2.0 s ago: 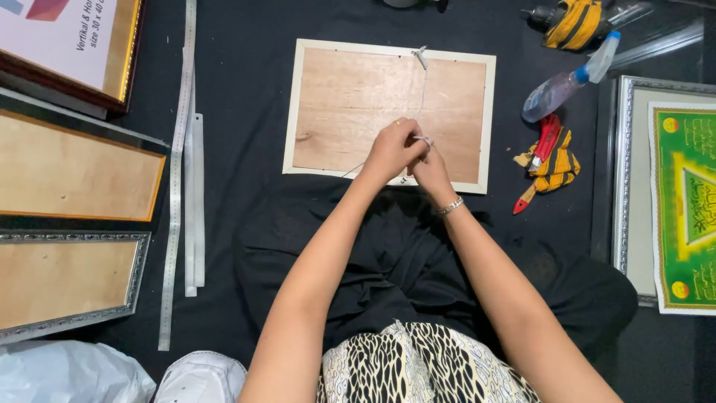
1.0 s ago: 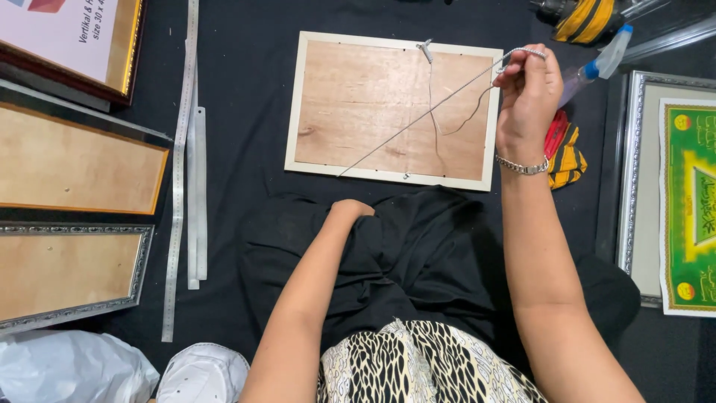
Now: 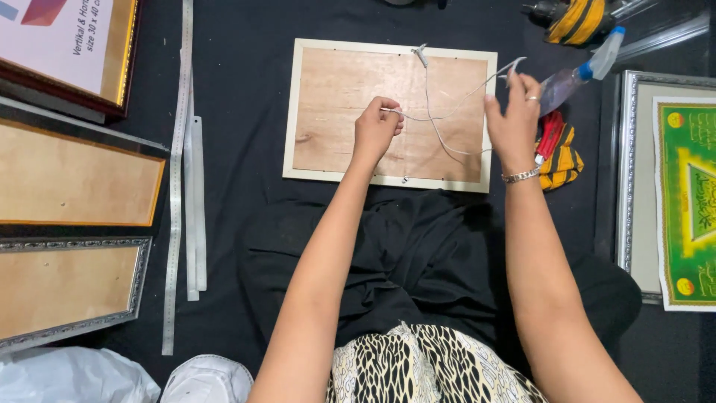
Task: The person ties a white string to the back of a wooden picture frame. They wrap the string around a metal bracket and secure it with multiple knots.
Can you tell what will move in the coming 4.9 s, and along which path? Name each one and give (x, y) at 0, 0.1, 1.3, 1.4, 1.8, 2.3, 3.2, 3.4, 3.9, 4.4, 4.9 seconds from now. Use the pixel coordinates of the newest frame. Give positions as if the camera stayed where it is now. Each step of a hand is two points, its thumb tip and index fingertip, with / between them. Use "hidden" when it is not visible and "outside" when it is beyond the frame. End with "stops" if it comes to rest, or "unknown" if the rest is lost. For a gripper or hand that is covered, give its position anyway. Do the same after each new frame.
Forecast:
white string: (453, 140) (442, 130) (468, 117) (465, 129) (465, 138) (466, 139) (465, 141) (463, 141) (443, 137) (441, 171) (430, 133)
left hand: (396, 113)/(396, 108) (403, 123)/(402, 122) (405, 184)/(411, 173) (402, 182)/(409, 175) (402, 183)/(404, 179) (402, 188)/(402, 178) (404, 184)/(399, 184) (390, 167)/(392, 168) (387, 158)/(395, 160) (378, 164)/(379, 167) (382, 175)/(382, 172)
right hand: (490, 97)/(511, 69) (482, 118)/(510, 89) (443, 136)/(445, 131) (423, 157)/(427, 152) (416, 177)/(417, 173) (412, 179)/(411, 176) (407, 184)/(405, 178) (406, 187)/(409, 174) (401, 182)/(400, 186) (569, 109)/(563, 94) (419, 163)/(428, 166)

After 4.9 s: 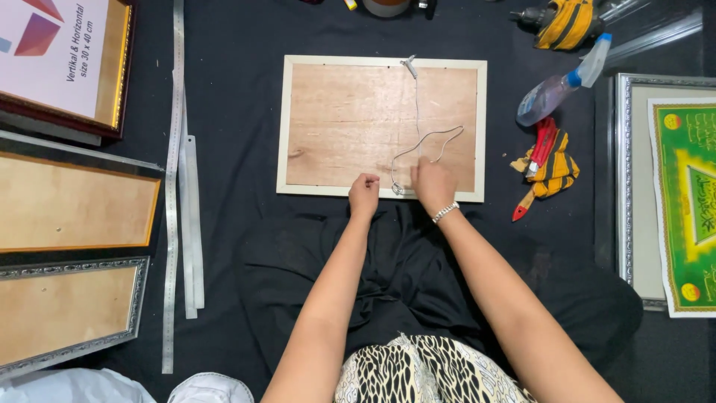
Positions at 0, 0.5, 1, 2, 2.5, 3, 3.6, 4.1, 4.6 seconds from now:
white string: (423, 140) (425, 149) (427, 147) (436, 132) (437, 139) (437, 141) (418, 135) (418, 124) (418, 109)
left hand: (377, 182)/(377, 179) (379, 183)/(382, 180) (397, 192)/(397, 179) (399, 192)/(396, 183) (396, 196)/(394, 186) (401, 196)/(395, 184) (409, 173)/(399, 166) (410, 154)/(396, 153) (405, 152)/(395, 150)
right hand: (413, 170)/(422, 173) (408, 171)/(406, 168) (462, 96)/(463, 94) (409, 193)/(411, 192) (406, 189)/(411, 190) (409, 177)/(411, 177) (421, 115)/(428, 110) (443, 57)/(455, 61) (403, 143)/(402, 140)

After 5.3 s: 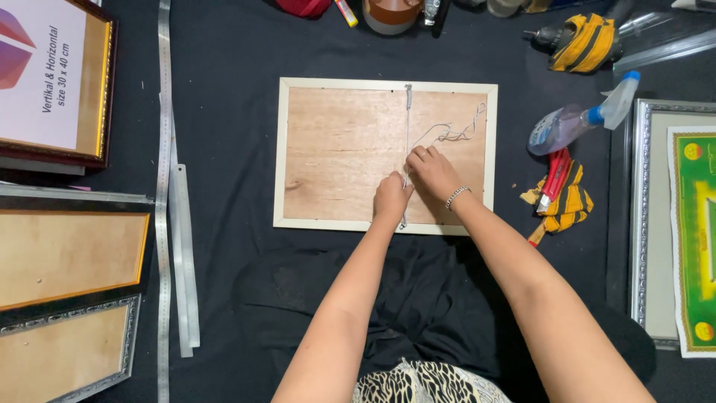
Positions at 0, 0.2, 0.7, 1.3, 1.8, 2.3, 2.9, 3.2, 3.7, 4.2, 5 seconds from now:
white string: (425, 137) (426, 137) (424, 137) (434, 142) (432, 146) (427, 141) (424, 141) (422, 146) (424, 141) (422, 142) (444, 148)
right hand: (413, 169)/(413, 166) (412, 171)/(412, 168) (414, 162)/(410, 162) (417, 164)/(415, 165) (410, 166)/(414, 163) (432, 172)/(434, 153) (444, 157)/(446, 140) (452, 149)/(455, 147) (408, 180)/(393, 163) (435, 183)/(435, 173) (408, 188)/(410, 181)

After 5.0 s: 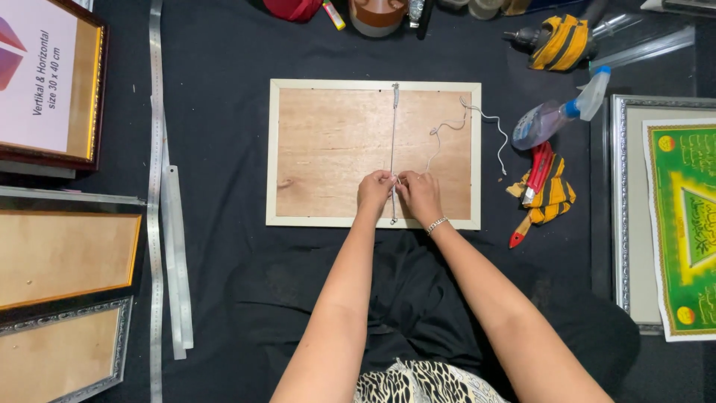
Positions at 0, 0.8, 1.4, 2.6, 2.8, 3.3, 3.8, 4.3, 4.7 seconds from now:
right hand: (398, 185)/(399, 178) (390, 190)/(391, 188) (387, 195)/(390, 190) (393, 192)/(390, 182) (386, 193)/(392, 183) (391, 190)/(390, 187) (385, 194)/(393, 185) (385, 195)/(394, 193) (392, 191)/(390, 189)

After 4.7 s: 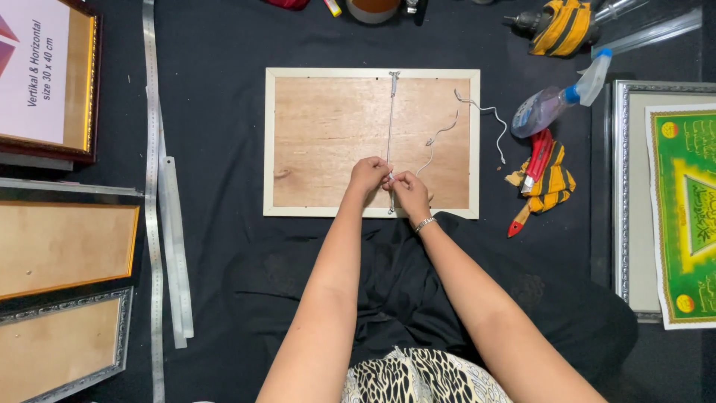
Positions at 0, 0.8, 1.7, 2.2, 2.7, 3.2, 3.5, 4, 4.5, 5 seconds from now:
white string: (430, 146) (414, 177) (419, 170) (427, 166) (447, 174) (442, 182) stops
right hand: (390, 181)/(389, 179) (436, 162)/(437, 171) (473, 157)/(481, 169) (511, 144)/(525, 157) (397, 176)/(396, 166) (394, 177)/(398, 178) (393, 169)/(396, 168) (394, 169)/(398, 171) (395, 168)/(399, 170) (391, 172)/(393, 173)

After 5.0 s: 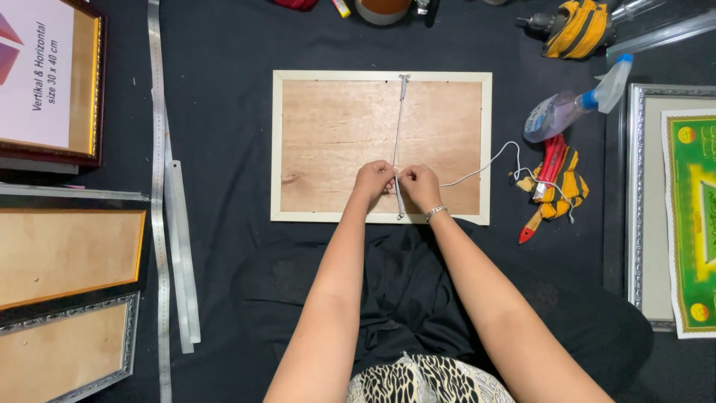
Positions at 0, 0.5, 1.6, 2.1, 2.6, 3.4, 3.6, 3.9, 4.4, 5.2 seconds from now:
white string: (453, 184) (454, 184) (454, 190) (455, 189) (453, 189) (417, 172) (425, 162) (434, 156) (444, 157) (441, 160)
right hand: (399, 176)/(401, 177) (400, 175)/(400, 175) (391, 192)/(396, 185) (398, 186)/(397, 182) (395, 186)/(396, 183) (428, 151)/(424, 160) (465, 128)/(463, 138) (523, 97)/(510, 108) (527, 99)/(520, 105) (397, 176)/(401, 177)

